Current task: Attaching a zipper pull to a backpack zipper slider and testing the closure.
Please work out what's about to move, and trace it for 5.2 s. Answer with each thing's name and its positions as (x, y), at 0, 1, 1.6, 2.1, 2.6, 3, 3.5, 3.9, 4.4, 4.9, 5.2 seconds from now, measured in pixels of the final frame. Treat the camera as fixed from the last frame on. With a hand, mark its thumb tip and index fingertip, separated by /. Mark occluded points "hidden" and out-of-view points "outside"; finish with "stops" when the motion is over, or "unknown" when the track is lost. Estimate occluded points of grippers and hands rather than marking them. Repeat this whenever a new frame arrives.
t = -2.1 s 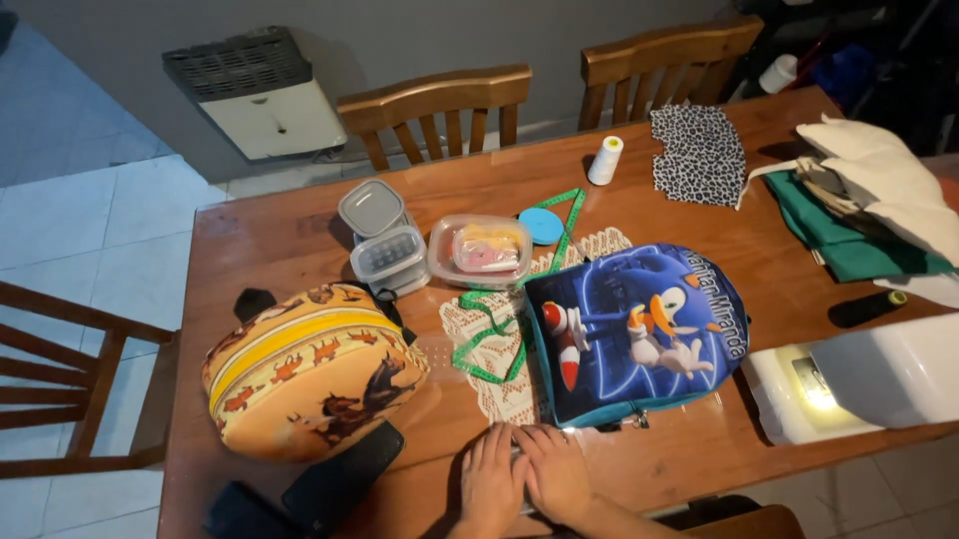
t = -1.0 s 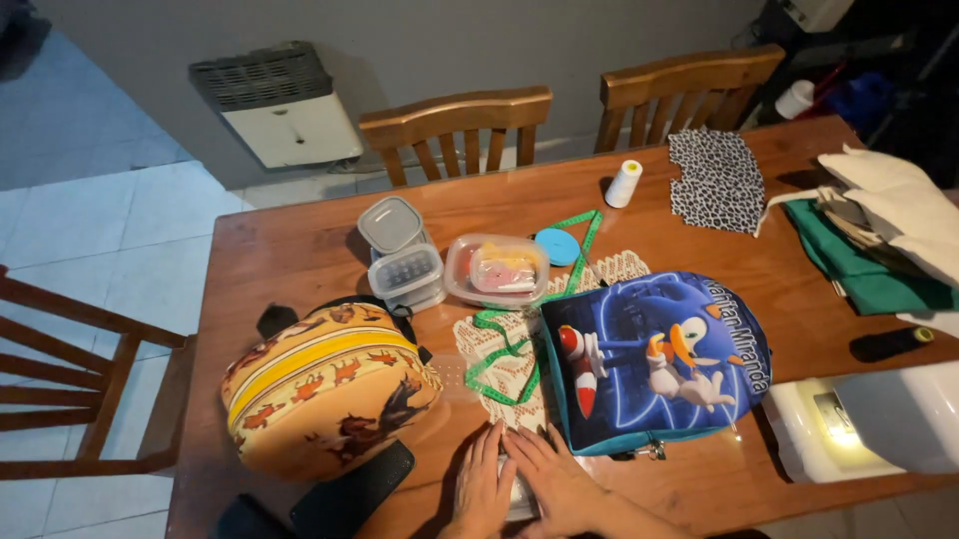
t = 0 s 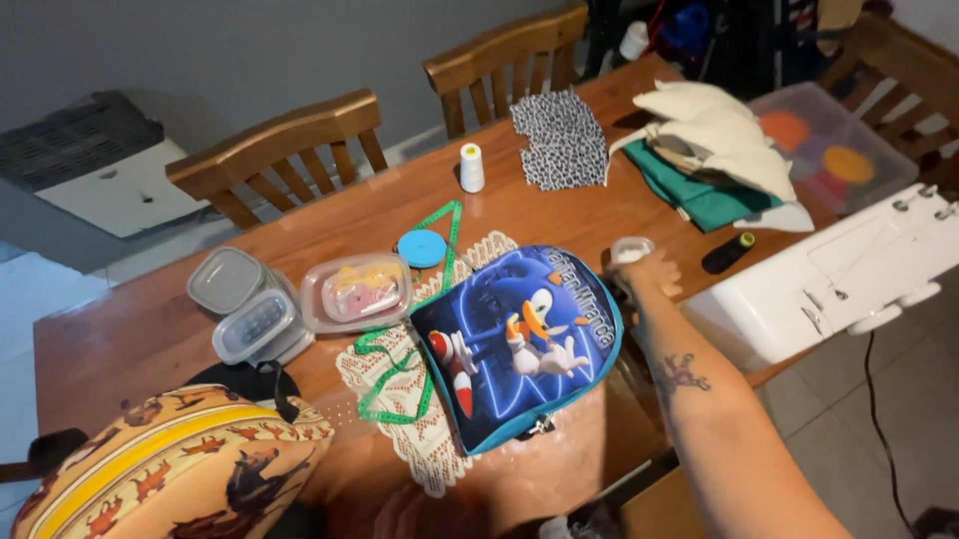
blue Sonic backpack: (517, 344) (457, 361) (463, 363) (459, 360) (488, 348) (482, 356) (460, 366) (466, 358) (458, 429) (487, 497) (511, 516)
small clear container of white pieces: (631, 258) (641, 279) stops
left hand: (438, 519)/(425, 496) (502, 463)/(492, 458) (507, 514)/(497, 472) (511, 475)/(487, 445) (521, 482)/(514, 481) (500, 497)/(499, 500) (496, 501)/(493, 493) (416, 446)/(422, 427) (424, 389)/(408, 331) (461, 448)/(453, 442) (470, 464)/(463, 466)
right hand: (604, 268)/(667, 249) (507, 381)/(514, 380) (508, 378)/(518, 374) (512, 400)/(516, 380) (554, 415)/(561, 386) (530, 399)/(551, 363) (496, 413)/(516, 396) (523, 339)/(521, 330) (541, 374)/(539, 360) (546, 454)/(534, 442) (563, 462)/(541, 421)

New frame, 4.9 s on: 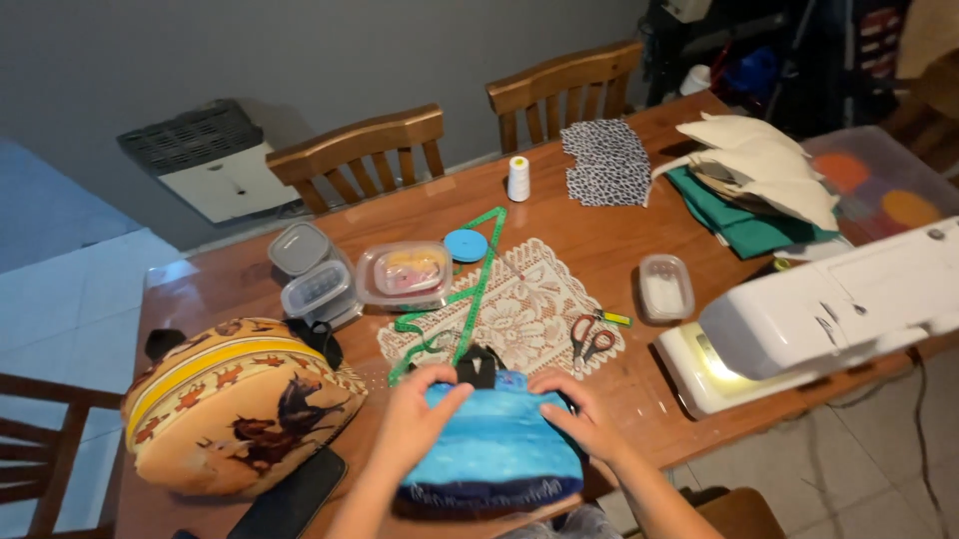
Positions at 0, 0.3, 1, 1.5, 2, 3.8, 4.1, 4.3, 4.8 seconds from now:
blue Sonic backpack: (487, 442) (504, 461) (418, 414) (415, 436) (436, 350) hidden hidden hidden outside
left hand: (469, 387)/(463, 384) (473, 392)/(467, 396) (342, 357)/(347, 356) (329, 368)/(340, 362) (394, 266)/(393, 271) unknown
right hand: (542, 405)/(533, 396) (559, 419)/(545, 387) (556, 411)/(543, 411) (549, 412)/(539, 413) (542, 367)/(540, 363) (488, 435)/(484, 434) (460, 437)/(461, 437) (432, 431)/(431, 431) unknown

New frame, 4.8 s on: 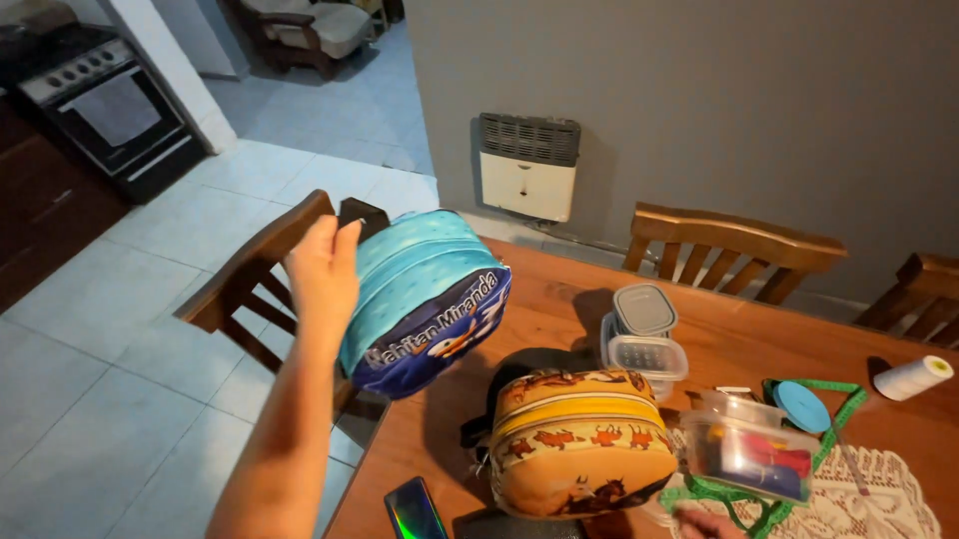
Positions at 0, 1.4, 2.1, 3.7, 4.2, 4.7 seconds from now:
blue Sonic backpack: (424, 304) (454, 233) (472, 226) (460, 370) stops
orange horse-print backpack: (577, 442) (520, 312) (558, 266) stops
small shallow clear container: (742, 409) (742, 409) (742, 409) (742, 409) (742, 409) (765, 408)
left hand: (353, 227)/(349, 253) (411, 184)/(415, 196) (456, 198)/(449, 212) unknown

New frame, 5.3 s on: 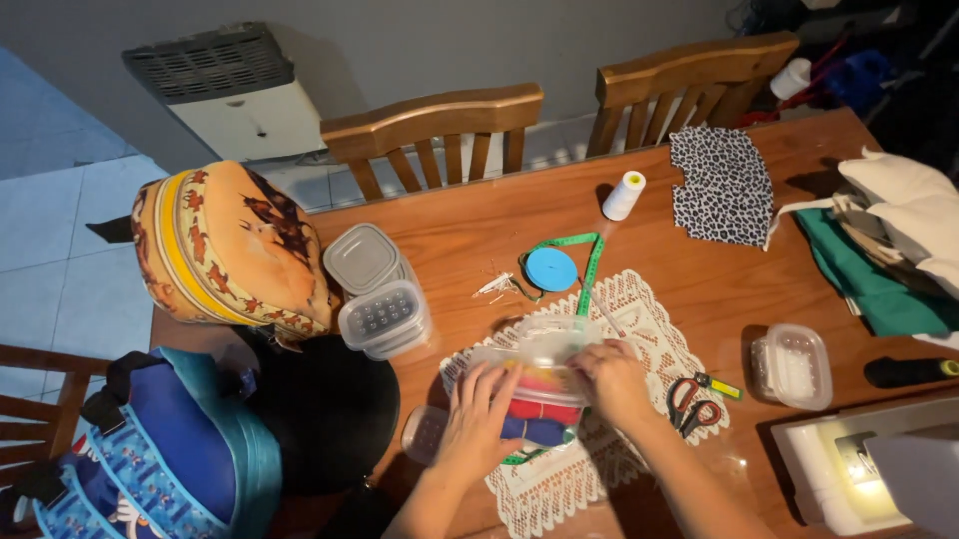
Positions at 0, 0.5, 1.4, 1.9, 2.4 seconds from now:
large clear container of colored ribbons: (527, 398) (527, 420) outside (587, 530) (587, 528)
large clear plastic lid: (527, 373) (527, 411) (564, 517) outside outside
small shallow clear container: (554, 340) (628, 386) stops
small clear plastic lid: (424, 436) (424, 436) (424, 436) (424, 436) (447, 450)
left hand: (522, 445)/(513, 369) (513, 463)/(510, 460) (522, 523)/(518, 506) (550, 505)/(576, 523) (472, 455)/(481, 452)
right hand: (576, 375)/(569, 368) (642, 422)/(636, 402) (622, 522)/(611, 495) outside outside

